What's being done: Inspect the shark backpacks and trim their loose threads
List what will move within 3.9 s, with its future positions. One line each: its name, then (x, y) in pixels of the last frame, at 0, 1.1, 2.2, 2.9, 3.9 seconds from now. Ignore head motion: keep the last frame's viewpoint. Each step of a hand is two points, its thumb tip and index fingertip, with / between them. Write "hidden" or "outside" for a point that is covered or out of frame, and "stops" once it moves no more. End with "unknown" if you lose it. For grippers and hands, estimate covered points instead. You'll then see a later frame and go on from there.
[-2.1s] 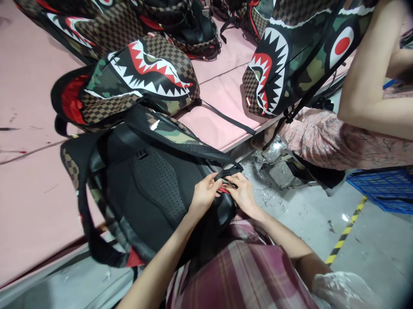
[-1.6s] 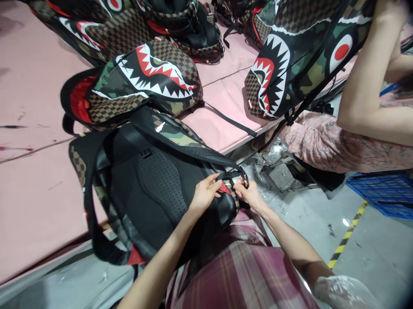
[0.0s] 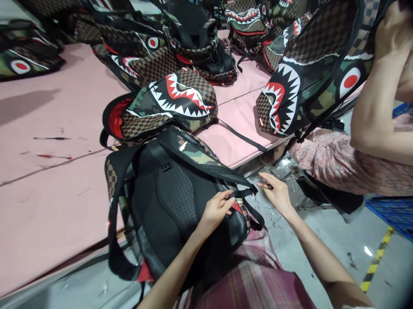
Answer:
camo checkered shark backpack with black back panel: (176, 204) (181, 184) (183, 177) (186, 183) (177, 208)
small thread snips: (266, 183) (242, 147) (243, 149) (249, 152) (246, 196)
left hand: (235, 198)/(233, 191) (152, 112)/(150, 104) (181, 111)/(181, 118) (182, 114)/(180, 122) (221, 197)/(220, 197)
right hand: (260, 183)/(258, 174) (230, 146)/(228, 152) (235, 150)/(233, 159) (242, 155)/(239, 160) (236, 209)/(232, 194)

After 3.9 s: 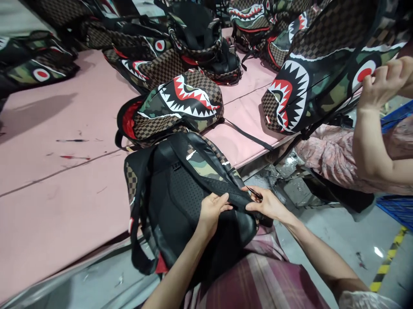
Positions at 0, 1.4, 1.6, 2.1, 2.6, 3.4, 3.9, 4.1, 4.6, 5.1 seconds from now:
camo checkered shark backpack with black back panel: (190, 204) (187, 206) (187, 207) (183, 208) (184, 207) (193, 209) (197, 206) (199, 205) (195, 209) (206, 207)
small thread snips: (254, 194) (242, 181) (241, 185) (240, 194) (240, 196) (181, 188) (185, 154) (188, 164) (197, 192) (223, 200)
left hand: (231, 195)/(230, 194) (151, 219)/(156, 212) (192, 218)/(197, 211) (225, 205)/(225, 201) (211, 196)/(214, 201) (158, 163)/(166, 163) (163, 159)/(168, 166) (167, 159)/(171, 168) (185, 159)/(176, 166) (191, 189)/(193, 195)
right hand: (246, 207)/(241, 192) (233, 193)/(232, 189) (229, 195)/(227, 193) (230, 199)/(225, 195) (228, 202)/(224, 199) (176, 186)/(170, 191) (187, 152)/(189, 153) (184, 155)/(195, 153) (193, 182)/(197, 183) (223, 189)/(216, 190)

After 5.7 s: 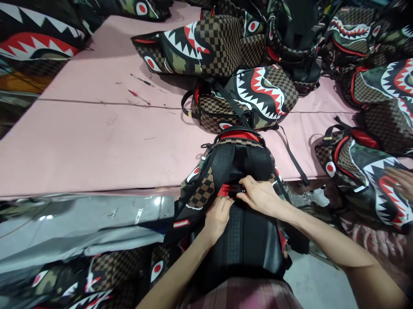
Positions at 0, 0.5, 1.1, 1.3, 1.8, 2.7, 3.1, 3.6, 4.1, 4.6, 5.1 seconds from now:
small thread snips: (241, 188) (235, 196) (237, 191) (236, 191) (237, 190) (240, 187) (236, 187) hidden hidden hidden (254, 170)
left hand: (229, 204)/(234, 203) (226, 202)/(230, 202) (228, 201)/(229, 202) (228, 200)/(229, 201) (225, 194)/(229, 190) (225, 184)/(228, 190) (222, 188)/(226, 194) (228, 188)/(227, 195) unknown
right hand: (238, 196)/(240, 184) (238, 193)/(241, 193) (240, 192)/(239, 190) (238, 193)/(237, 191) (237, 180)/(236, 183) (242, 188)/(241, 185) (238, 189)/(239, 190) (238, 188)/(239, 189) (241, 185)/(241, 187) (242, 178)/(241, 181) (253, 172)/(251, 167)

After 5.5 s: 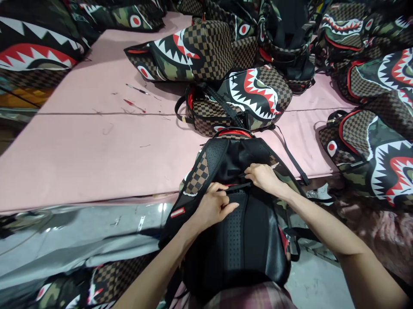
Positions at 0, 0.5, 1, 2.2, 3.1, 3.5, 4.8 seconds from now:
camo checkered shark backpack with black back panel: (235, 215) (232, 213) (234, 220) (234, 226) (239, 227) (239, 215) (244, 213)
small thread snips: (246, 174) (313, 230) (296, 298) (295, 298) (306, 304) (292, 301) (319, 250)
left hand: (235, 205)/(226, 208) (215, 203)/(216, 184) (194, 286)/(196, 272) (274, 286)/(270, 287) (184, 294)/outside unknown
right hand: (247, 174)/(245, 174) (310, 224)/(302, 215) (284, 292)/(282, 295) (293, 299)/(289, 289) outside/(284, 289) (278, 298)/(276, 271) (302, 243)/(301, 238)

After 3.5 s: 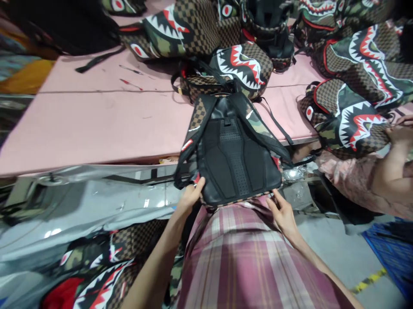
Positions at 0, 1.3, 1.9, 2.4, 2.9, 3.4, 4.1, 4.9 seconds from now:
small thread snips: (276, 201) (296, 173) (292, 174) (291, 175) (290, 174) (290, 174) (289, 174) (217, 150)
right hand: (266, 198)/(265, 190) (283, 170)/(284, 172) (283, 170)/(283, 172) (282, 171)/(282, 174) (280, 171)/(281, 174) (281, 171)/(282, 173) (277, 168)/(278, 168) (219, 151)/(218, 149)

